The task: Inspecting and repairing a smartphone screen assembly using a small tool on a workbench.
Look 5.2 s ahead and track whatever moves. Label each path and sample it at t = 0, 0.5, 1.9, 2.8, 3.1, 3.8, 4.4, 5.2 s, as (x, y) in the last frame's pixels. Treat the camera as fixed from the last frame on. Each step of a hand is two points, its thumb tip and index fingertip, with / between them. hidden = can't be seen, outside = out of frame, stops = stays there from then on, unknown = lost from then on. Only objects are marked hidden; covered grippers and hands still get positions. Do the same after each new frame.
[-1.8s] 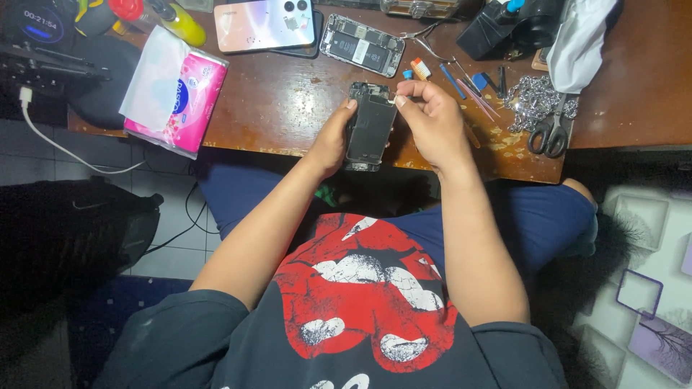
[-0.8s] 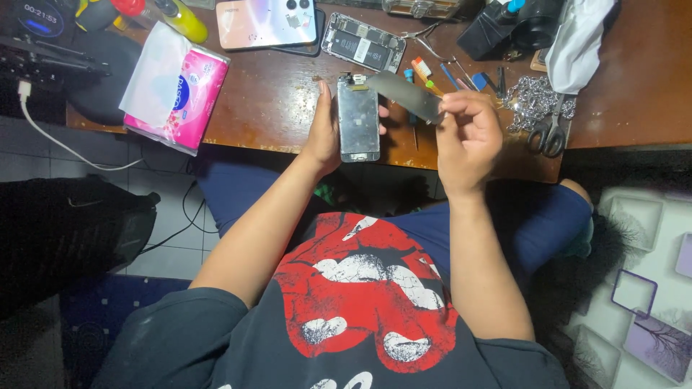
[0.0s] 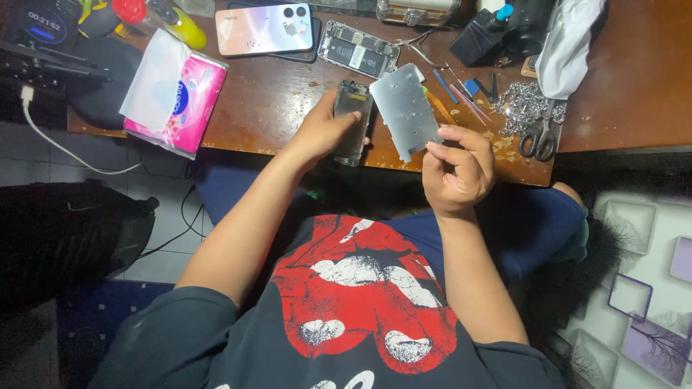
smartphone screen assembly: (351, 123) (347, 108) (330, 104) (330, 104) (330, 104) (330, 104) (348, 111) (384, 109)
thin metal screen backplate: (405, 111) (407, 118) (374, 136) (363, 124) (354, 126) (271, 88) (262, 91) (262, 91)
left hand: (362, 106)/(360, 90) (353, 136)/(351, 84) (371, 130)/(367, 129) (359, 153)/(345, 83) (350, 148)/(347, 100) (280, 109)/(273, 90) (338, 130)/(336, 98) (353, 92)/(354, 82)
right hand: (440, 136)/(430, 145) (443, 140)/(439, 142) (392, 132)/(397, 125) (380, 138)/(382, 146) (372, 145)/(380, 142) (398, 135)/(417, 120) (423, 133)/(424, 132) (420, 180)/(402, 180)

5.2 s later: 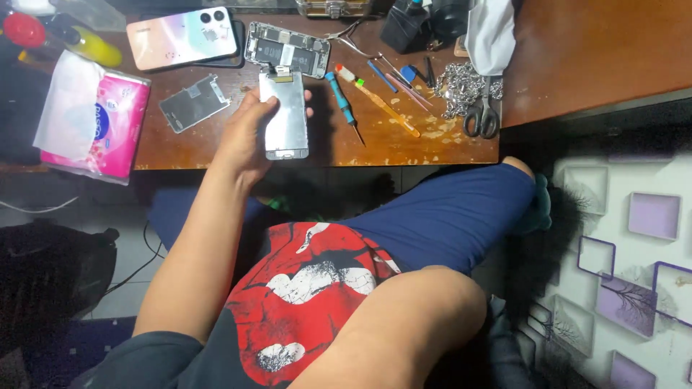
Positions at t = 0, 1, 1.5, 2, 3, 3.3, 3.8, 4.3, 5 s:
smartphone screen assembly: (284, 113) (257, 109) (272, 115) (278, 119) (267, 119) (262, 119) (266, 117) (273, 116) (275, 110)
blue precision screwdriver: (343, 104) (346, 90) (351, 119) (348, 121) (322, 132) (315, 135) (297, 140) (291, 131) (295, 126)
left hand: (282, 96)/(284, 85) (253, 90)/(288, 70) (285, 110)/(286, 83) (279, 109)/(289, 86) (230, 104)/(304, 96) (227, 104)/(306, 101) (227, 101)/(307, 99) (229, 96)/(299, 87) (229, 98)/(297, 87)
right hand: (352, 181)/(334, 183) (346, 111)/(353, 100) (339, 130)/(386, 90) (337, 133)/(382, 93) (315, 144)/(344, 109) (309, 148)/(332, 113) (298, 150)/(305, 126) (289, 130)/(296, 108) (299, 126)/(303, 101)

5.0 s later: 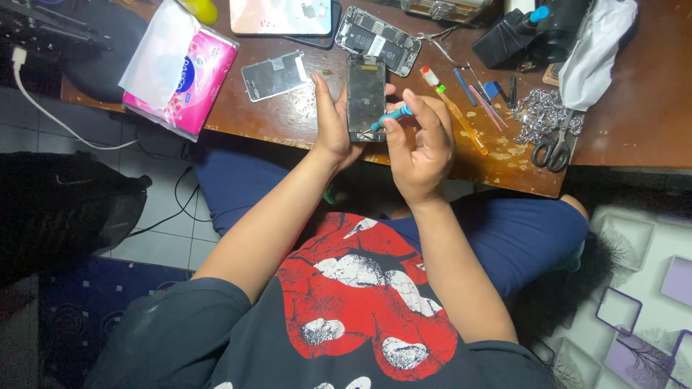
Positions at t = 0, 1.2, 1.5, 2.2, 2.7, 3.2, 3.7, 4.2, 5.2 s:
smartphone screen assembly: (365, 98) (373, 94) (372, 95) (373, 95) (370, 109) (389, 109) (369, 114) stops
blue precision screwdriver: (387, 119) (398, 113) (396, 112) (407, 112) (459, 97) (470, 98) (463, 99) (460, 100) (426, 122)
left hand: (314, 76)/(381, 78) (317, 76)/(384, 71) (318, 74)/(382, 72) (321, 76)/(381, 74) (371, 101)/(361, 108) (385, 119)/(385, 89) (407, 115)/(403, 94) (402, 103)/(399, 101) (316, 72)/(311, 67)
right hand: (390, 119)/(407, 96) (410, 118)/(417, 88) (404, 118)/(415, 85) (402, 115)/(433, 84) (468, 94)/(512, 77) (482, 96)/(524, 85) (472, 96)/(516, 84) (471, 97)/(513, 84) (429, 115)/(440, 93)

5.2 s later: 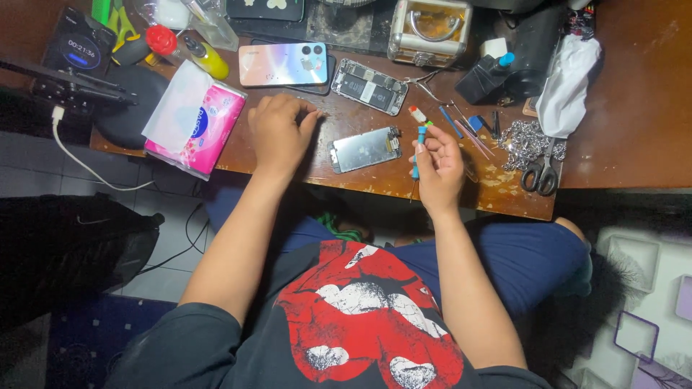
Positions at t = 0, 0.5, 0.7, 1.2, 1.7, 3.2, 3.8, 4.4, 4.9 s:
thin metal screen backplate: hidden hidden hidden (279, 119) (282, 120) (300, 117) stops
blue precision screwdriver: (418, 155) (417, 155) (418, 154) (416, 153) (417, 154) (419, 153) (424, 149) (433, 161) (447, 156)
left hand: (316, 115)/(312, 111) (314, 114)/(313, 113) (314, 118)/(310, 115) (272, 132)/(269, 130) (276, 135)/(273, 130) (291, 119)/(289, 119) (339, 158)/(325, 160) (366, 167)/(367, 119) (374, 136)/(371, 124)
right hand: (420, 147)/(429, 128) (419, 147)/(428, 129) (420, 147)/(428, 129) (419, 146)/(428, 128) (419, 148)/(428, 128) (421, 147)/(429, 129) (432, 141)/(448, 120) (423, 164)/(446, 154) (441, 164)/(473, 149)

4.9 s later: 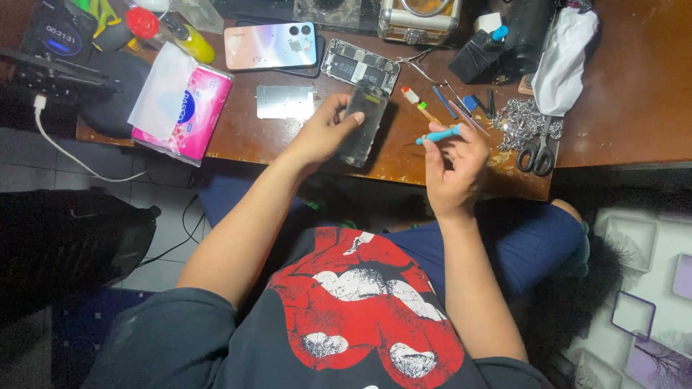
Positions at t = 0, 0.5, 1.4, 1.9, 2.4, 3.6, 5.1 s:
smartphone screen assembly: (362, 126) (352, 115) (350, 120) stops
blue precision screwdriver: (436, 136) (410, 141) (390, 149) (377, 149) (379, 145) (381, 144) (395, 137)
left hand: (361, 118)/(359, 106) (314, 98)/(358, 92) (323, 99)/(367, 101) (328, 100)/(373, 104) (325, 99)/(370, 99) stops
right hand: (430, 144)/(461, 128) (400, 150)/(449, 131) (382, 157)/(411, 149) (374, 159)/(395, 148) (383, 148)/(396, 144) (383, 150)/(394, 138) (390, 147)/(420, 126)

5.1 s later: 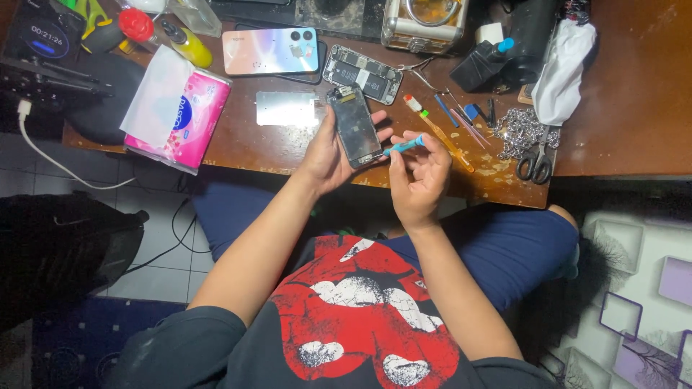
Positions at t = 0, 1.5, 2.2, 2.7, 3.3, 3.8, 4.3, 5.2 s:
smartphone screen assembly: (356, 129) (381, 136) (373, 129) (382, 118) (379, 118) stops
blue precision screwdriver: (401, 147) (440, 131) (414, 145) (420, 143) (418, 143) (418, 164) (415, 158) (402, 156)
left hand: (330, 105)/(373, 107) (386, 133)/(385, 132) (363, 119)/(363, 118) (276, 110)/(274, 110) (346, 112)/(355, 107) (380, 128)/(383, 126) stops
right hand: (396, 156)/(427, 136) (444, 131)/(479, 123) (387, 144)/(394, 143) (395, 140)/(401, 140) (390, 138)/(397, 138) (393, 155)/(401, 146) (393, 153)/(398, 143) (384, 152)/(398, 148)

